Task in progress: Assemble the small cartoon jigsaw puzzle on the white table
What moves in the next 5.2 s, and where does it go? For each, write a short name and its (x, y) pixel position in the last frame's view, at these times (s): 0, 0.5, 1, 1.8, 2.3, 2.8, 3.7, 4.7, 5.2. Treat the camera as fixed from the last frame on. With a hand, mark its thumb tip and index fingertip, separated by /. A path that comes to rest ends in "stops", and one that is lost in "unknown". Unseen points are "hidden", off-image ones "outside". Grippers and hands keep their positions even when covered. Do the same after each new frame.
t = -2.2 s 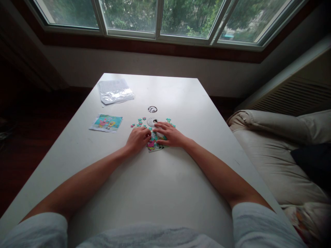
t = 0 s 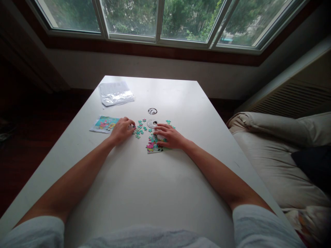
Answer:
small multicolored jigsaw piece: (133, 127) (132, 128) (140, 134) (145, 139) (144, 139) (143, 139) (148, 143) stops
left hand: (134, 128)/(135, 126) (133, 128)/(135, 128) (143, 137)/(143, 136) (145, 140)/(146, 141) (144, 138)/(144, 141) (145, 139)/(145, 141) (150, 142)/(149, 141) (149, 142)/(148, 142) (147, 141)/(149, 143)

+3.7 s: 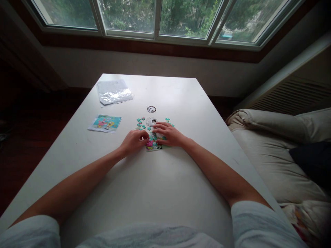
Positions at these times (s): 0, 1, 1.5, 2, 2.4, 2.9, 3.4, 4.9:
left hand: (148, 140)/(148, 140) (147, 140)/(147, 140) (145, 140)/(147, 141) (137, 127)/(138, 128) (138, 122)/(142, 122) (140, 123)/(141, 123) (142, 124)/(143, 123) (146, 129)/(147, 128)

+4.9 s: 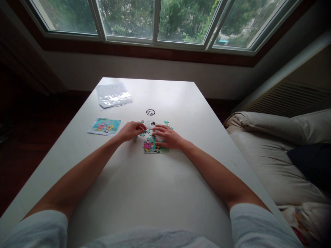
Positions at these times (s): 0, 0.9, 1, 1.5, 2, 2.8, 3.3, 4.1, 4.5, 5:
small turquoise jigsaw piece: (144, 130) (146, 136) (146, 136) (146, 137) (146, 137) (147, 139) (147, 139) (147, 139) (147, 139) hidden
left hand: (145, 131)/(146, 131) (146, 138)/(145, 138) (146, 138)/(145, 138) (145, 138)/(145, 138) (146, 138)/(145, 138) (147, 139)/(145, 139) (142, 127)/(141, 128) (143, 122)/(143, 121) (143, 123)/(143, 121) (144, 124)/(144, 123)

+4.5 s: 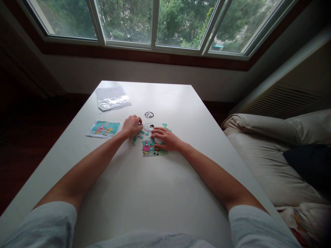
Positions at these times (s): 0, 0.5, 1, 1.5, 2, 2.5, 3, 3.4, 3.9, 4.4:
partly assembled cartoon jigsaw puzzle: (154, 149) (154, 149) (154, 149) (154, 149) (154, 149) (154, 149) (154, 149) (154, 149) (155, 153) (156, 156)
pink and teal jigsaw piece: (141, 124) (142, 127) (139, 132) (141, 137) (140, 143) (141, 144) (141, 145) (141, 145) (141, 149) (141, 152)
left hand: (142, 126)/(141, 124) (143, 127)/(143, 126) (140, 133)/(141, 133) (142, 139)/(143, 137) (141, 144)/(141, 143) (141, 145)/(141, 145) (141, 145)/(141, 146) (141, 145)/(142, 147) (142, 149)/(142, 151) (140, 140)/(140, 142)

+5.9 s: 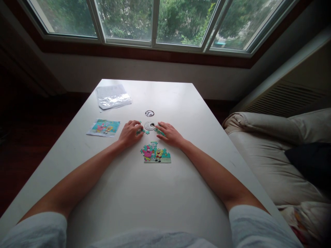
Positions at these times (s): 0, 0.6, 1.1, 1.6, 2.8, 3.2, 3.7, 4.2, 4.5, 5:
small turquoise jigsaw piece: (143, 131) (143, 132) (144, 132) (148, 134) (145, 137) (143, 141) (142, 146) (144, 146) (144, 147) (145, 145)
small teal jigsaw piece: hidden hidden hidden (158, 131) (156, 136) (156, 135) (156, 137) (153, 141) stops
left hand: (143, 133)/(144, 129) (144, 136)/(146, 134) (145, 136)/(146, 134) (150, 135)/(147, 131) (149, 139)/(147, 138) (144, 141)/(143, 143) (143, 148)/(137, 147) (144, 147)/(138, 146) (145, 149)/(137, 147) (146, 144)/(139, 145)
right hand: (157, 136)/(155, 126) (158, 136)/(155, 127) (158, 137)/(155, 127) (158, 133)/(155, 131) (157, 135)/(158, 134) (158, 135)/(157, 132) (157, 137)/(156, 134) (154, 140)/(153, 138) stops

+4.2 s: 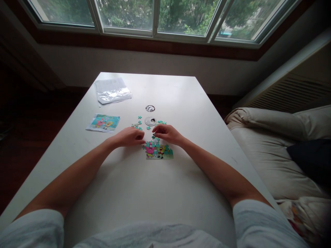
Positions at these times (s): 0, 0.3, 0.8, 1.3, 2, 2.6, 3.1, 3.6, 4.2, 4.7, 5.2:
small teal jigsaw piece: (154, 136) (153, 136) (152, 137) (152, 137) (144, 142) (144, 143) (145, 144) (145, 146) (145, 147) stops
left hand: (144, 142)/(137, 142) (145, 145)/(137, 143) (146, 139)/(138, 140) (152, 136)/(150, 135) (143, 143)/(142, 142) (145, 145)/(143, 143) (145, 145)/(143, 144) (145, 146)/(143, 145) (147, 146)/(143, 146) (141, 137)/(137, 138) (137, 133)/(132, 134)
right hand: (154, 136)/(153, 133) (154, 136)/(153, 133) (153, 137)/(153, 134) (153, 138)/(157, 135) (153, 142)/(157, 141) stops

